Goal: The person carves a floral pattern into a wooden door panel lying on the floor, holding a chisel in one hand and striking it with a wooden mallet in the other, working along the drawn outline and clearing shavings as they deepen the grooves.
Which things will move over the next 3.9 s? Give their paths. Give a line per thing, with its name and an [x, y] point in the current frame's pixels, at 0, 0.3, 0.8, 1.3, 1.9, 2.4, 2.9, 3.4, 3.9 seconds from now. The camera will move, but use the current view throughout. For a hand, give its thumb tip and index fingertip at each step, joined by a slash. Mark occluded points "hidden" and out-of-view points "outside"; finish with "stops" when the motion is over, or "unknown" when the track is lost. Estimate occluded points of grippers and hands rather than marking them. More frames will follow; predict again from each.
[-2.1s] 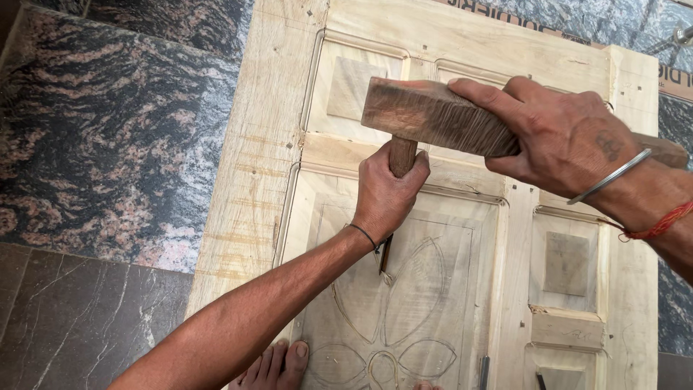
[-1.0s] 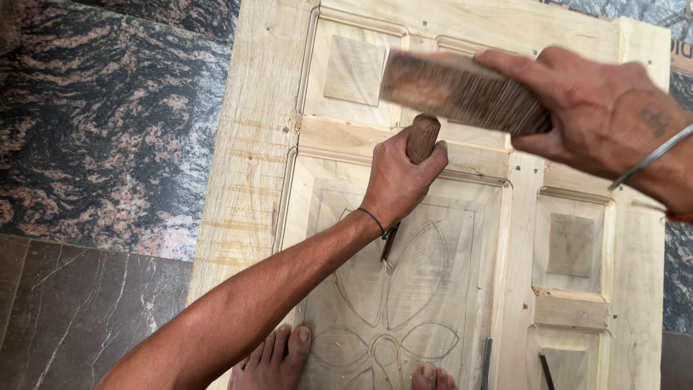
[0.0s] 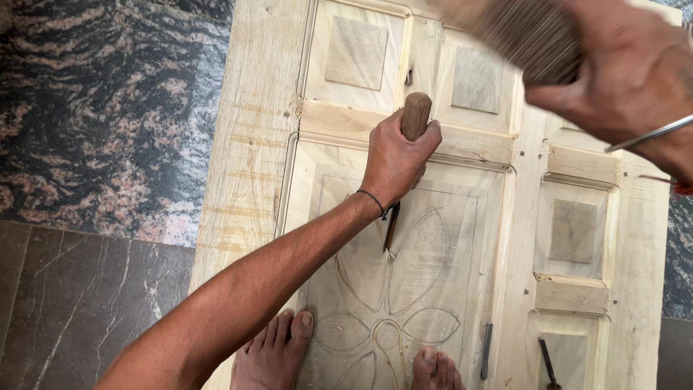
wooden-handled carving chisel: [415, 119] [418, 120] [422, 129] [428, 131] [439, 143] [426, 144] [386, 100] [378, 114] [396, 140]
wooden block mallet: [525, 35] [524, 41] [489, 96] [566, 51] [592, 58] [604, 111] [550, 169] [522, 121] [431, 94]
left hand: [436, 126]/[420, 142] [440, 127]/[423, 144] [446, 132]/[427, 148] [452, 136]/[433, 154] [459, 151]/[440, 166] [451, 156]/[432, 165] [423, 87]/[404, 118] [406, 111]/[399, 131] [428, 130]/[412, 146]
right hand: [521, 91]/[545, 23] [518, 93]/[533, 15] [522, 122]/[521, 31] [529, 104]/[561, 7] [531, 115]/[541, 44] [555, 156]/[587, 84] [522, 192]/[549, 146] [497, 165]/[515, 85] [504, 155]/[520, 105]

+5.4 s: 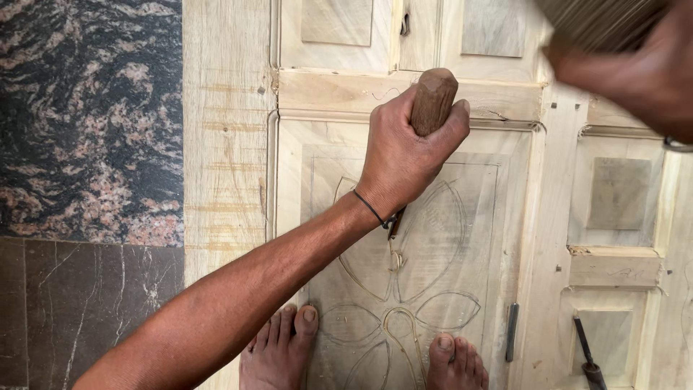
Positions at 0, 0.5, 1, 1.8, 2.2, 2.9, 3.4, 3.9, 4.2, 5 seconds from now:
wooden-handled carving chisel: [431, 107] [405, 113] [394, 82] [435, 106] [442, 114] [420, 115] [443, 125] [457, 136] [418, 112] [468, 140]
wooden block mallet: [606, 24] [662, 130] [601, 62] [612, 37] [533, 53] [496, 57] [663, 130] [533, 62] [670, 63] [530, 70]
left hand: [463, 112]/[438, 137] [439, 116]/[420, 142] [431, 82]/[417, 107] [471, 110]/[458, 118] [475, 120]/[456, 130] [456, 113]/[436, 132] [474, 132]/[450, 151] [485, 150]/[458, 166] [471, 116]/[450, 135] [495, 146]/[476, 154]
right hand: [527, 99]/[544, 60] [540, 108]/[553, 82] [537, 97]/[570, 32] [527, 100]/[545, 59] [546, 88]/[559, 58] [513, 109]/[523, 14] [540, 104]/[560, 27] [549, 106]/[574, 34] [545, 122]/[569, 55] [558, 116]/[581, 34]

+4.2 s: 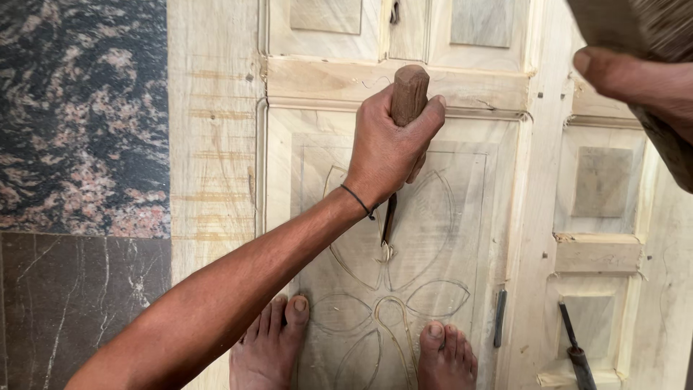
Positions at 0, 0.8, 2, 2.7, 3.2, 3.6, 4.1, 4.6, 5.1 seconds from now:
wooden-handled carving chisel: [408, 100] [457, 127] [441, 105] [448, 104] [453, 107] [457, 114] [457, 117] stops
wooden block mallet: [650, 49] [517, 57] [644, 27] [640, 34] [530, 51] [626, 36] [523, 81] [616, 41] [548, 88]
left hand: [460, 103]/[440, 123] [484, 132]/[465, 141] [470, 117]/[448, 133] [473, 122]/[453, 137] [478, 124]/[456, 139] [483, 130]/[461, 143] [482, 132]/[460, 146] stops
right hand: [532, 108]/[554, 42] [544, 103]/[566, 21] [547, 89]/[584, 14] [530, 92]/[565, 28] [542, 87]/[581, 33] [632, 62]/[586, 75] [560, 102]/[579, 45] [573, 93]/[606, 38] [554, 112]/[576, 51]

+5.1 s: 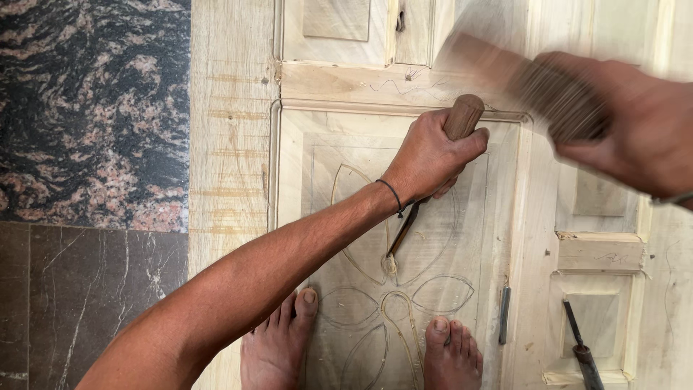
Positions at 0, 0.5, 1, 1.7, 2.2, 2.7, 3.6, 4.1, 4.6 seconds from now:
wooden-handled carving chisel: [462, 120] [458, 124] [461, 130] [459, 135] [464, 140] [466, 141] [467, 146] [471, 151] [467, 152]
wooden block mallet: [547, 92] [593, 61] [575, 80] [526, 112] [600, 72] [587, 101] [577, 108] [647, 97] [551, 141]
left hand: [486, 138]/[463, 149] [483, 141]/[459, 154] [486, 148]/[463, 159] [485, 151]/[460, 162] [488, 158]/[464, 168] [491, 161]/[465, 171] [490, 166]/[466, 176] [497, 171]/[467, 181] [493, 171]/[466, 182]
right hand: [553, 115]/[573, 57] [551, 117]/[560, 45] [568, 137]/[581, 63] [555, 139]/[566, 58] [562, 130]/[570, 50] [570, 147]/[589, 70] [574, 162]/[584, 104] [564, 150]/[588, 96] [573, 176]/[582, 114]

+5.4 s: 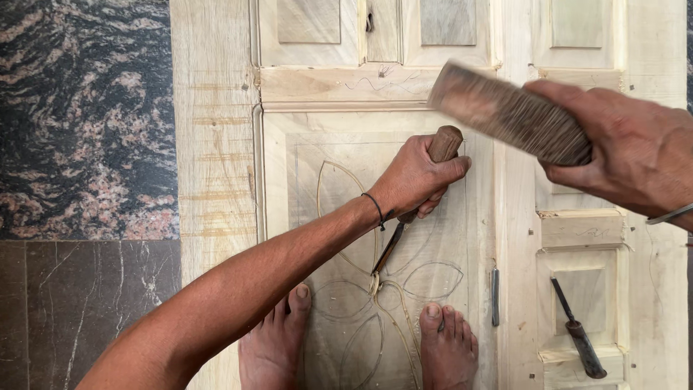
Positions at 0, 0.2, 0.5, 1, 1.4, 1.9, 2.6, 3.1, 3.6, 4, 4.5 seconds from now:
wooden-handled carving chisel: [443, 146] [443, 148] [438, 150] [404, 186] [405, 189] [446, 198] [278, 136] [256, 205] [287, 230] [300, 241] [279, 244]
wooden block mallet: [525, 119] [514, 133] [515, 137] [539, 219] [544, 185] [557, 153] [542, 167] [462, 149] [335, 131] [356, 177] [337, 164]
left hand: [469, 163]/[446, 175] [467, 166]/[446, 177] [461, 169]/[440, 179] [438, 212]/[406, 217] [444, 201]/[418, 212] [470, 220]/[442, 227] [335, 137]/[318, 164] [285, 179]/[287, 205] [327, 207]/[327, 228] [340, 211]/[334, 227] [318, 218]/[320, 239]
right hand: [542, 169]/[541, 91] [540, 174]/[539, 96] [540, 185]/[533, 107] [566, 255]/[551, 191] [544, 233]/[550, 164] [526, 208]/[535, 137] [537, 219]/[540, 148] [484, 199]/[460, 120] [455, 317]/[465, 315] [444, 314]/[460, 308] [440, 327]/[449, 314]

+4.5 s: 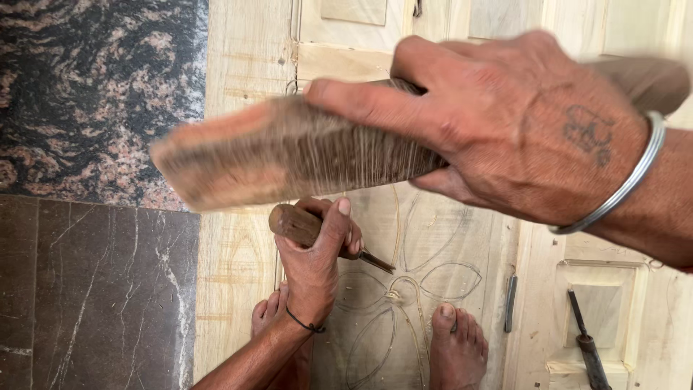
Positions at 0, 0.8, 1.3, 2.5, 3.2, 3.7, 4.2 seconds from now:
wooden-handled carving chisel: [302, 227] [329, 178] outside [562, 2] [550, 18] [530, 26] [538, 6]
wooden block mallet: [352, 152] [539, 240] [497, 239] [493, 247] [506, 241] stops
left hand: [345, 205]/[343, 227] [382, 160]/[368, 167] outside [647, 19]/[537, 75] [609, 41]/[548, 69] [582, 52]/[528, 81] [598, 29]/[536, 63]
right hand: [440, 325]/[450, 314] [503, 246]/[539, 208] [473, 243]/[488, 229] [475, 252]/[481, 241] [491, 242]/[495, 231] stops

